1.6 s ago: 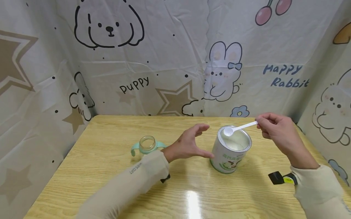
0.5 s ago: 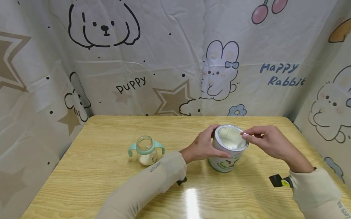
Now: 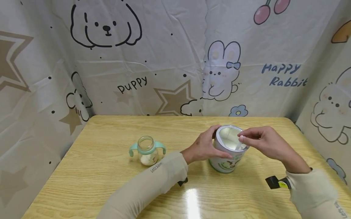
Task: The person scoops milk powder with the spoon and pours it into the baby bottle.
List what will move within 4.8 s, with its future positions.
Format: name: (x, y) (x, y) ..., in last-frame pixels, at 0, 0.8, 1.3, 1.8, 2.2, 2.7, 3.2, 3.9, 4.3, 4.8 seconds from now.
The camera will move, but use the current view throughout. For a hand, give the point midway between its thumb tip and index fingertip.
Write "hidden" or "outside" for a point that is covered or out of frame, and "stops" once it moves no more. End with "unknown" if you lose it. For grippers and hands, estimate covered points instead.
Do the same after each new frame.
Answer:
white plastic measuring spoon: (240, 143) (239, 136) (242, 137) (243, 134) (242, 129) (238, 125) (229, 123) (214, 121) (204, 121) (190, 121)
left hand: (226, 140) (226, 140) (226, 140) (226, 141) (220, 137) (211, 135) (198, 132) (182, 129) (173, 130) (162, 130)
right hand: (237, 137) (248, 127) (252, 127) (253, 126) (253, 121) (248, 117) (240, 115) (224, 112) (215, 112) (201, 113)

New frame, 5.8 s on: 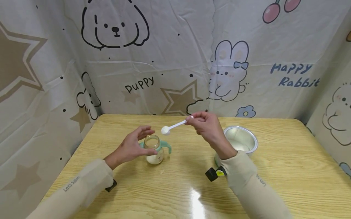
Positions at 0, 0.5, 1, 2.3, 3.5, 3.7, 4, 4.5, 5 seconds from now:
white plastic measuring spoon: (176, 125) (167, 130) (162, 135) (171, 128) (206, 123) (211, 123) (219, 124) (229, 127) (245, 128)
left hand: (155, 138) (155, 142) (155, 143) (157, 139) (182, 132) (188, 132) (197, 133) (212, 138) (220, 139)
right hand: (187, 120) (178, 125) (172, 130) (182, 125) (218, 117) (223, 117) (231, 118) (241, 120) (256, 122)

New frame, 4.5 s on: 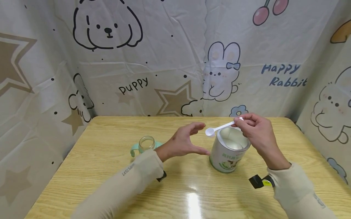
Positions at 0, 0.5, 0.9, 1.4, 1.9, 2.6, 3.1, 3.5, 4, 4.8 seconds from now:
white plastic measuring spoon: (222, 127) (238, 127) (244, 131) (243, 135) (242, 139) (226, 133) (230, 138) (236, 135) (242, 134) (242, 129)
left hand: (206, 137) (214, 138) (223, 140) (229, 141) (228, 141) (229, 141) (228, 140) (228, 141) (228, 140) (222, 137)
right hand: (234, 120) (248, 121) (254, 124) (249, 128) (241, 134) (223, 134) (228, 134) (241, 128) (250, 127) (251, 122)

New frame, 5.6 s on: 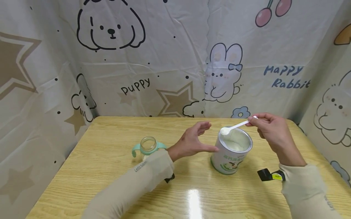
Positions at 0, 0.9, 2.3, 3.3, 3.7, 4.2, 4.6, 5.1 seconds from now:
white plastic measuring spoon: (237, 125) (216, 123) (176, 125) (158, 137) (159, 136) (161, 134) (178, 127) (200, 123)
left hand: (213, 135) (195, 131) (154, 139) (152, 143) (152, 143) (154, 140) (164, 134) (182, 130)
right hand: (246, 118) (226, 116) (187, 120) (167, 132) (168, 135) (172, 128) (189, 120) (210, 116)

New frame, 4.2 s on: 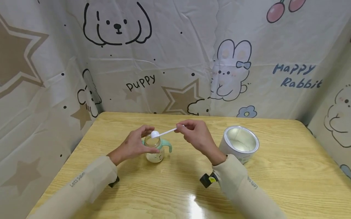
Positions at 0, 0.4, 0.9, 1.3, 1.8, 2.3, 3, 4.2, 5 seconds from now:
white plastic measuring spoon: (166, 132) (183, 125) (206, 121) (219, 122) (238, 126) (249, 134) (242, 138) (250, 138) (249, 131)
left hand: (158, 138) (169, 131) (187, 129) (201, 129) (216, 134) (227, 139) (233, 142) (233, 142) (226, 138)
right hand: (177, 126) (194, 119) (216, 115) (229, 115) (248, 115) (255, 122) (244, 132) (260, 127) (261, 122)

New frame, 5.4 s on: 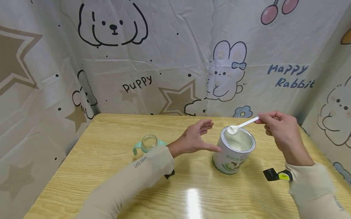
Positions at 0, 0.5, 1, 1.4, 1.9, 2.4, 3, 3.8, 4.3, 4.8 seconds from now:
white plastic measuring spoon: (244, 124) (233, 119) (214, 117) (201, 117) (185, 119) (170, 121) (162, 127) (159, 137) (160, 136) (164, 132)
left hand: (215, 134) (202, 129) (186, 129) (173, 129) (161, 135) (154, 139) stops
right hand: (255, 116) (244, 111) (226, 107) (213, 107) (196, 109) (181, 112) (171, 118) (168, 132) (170, 132) (175, 127)

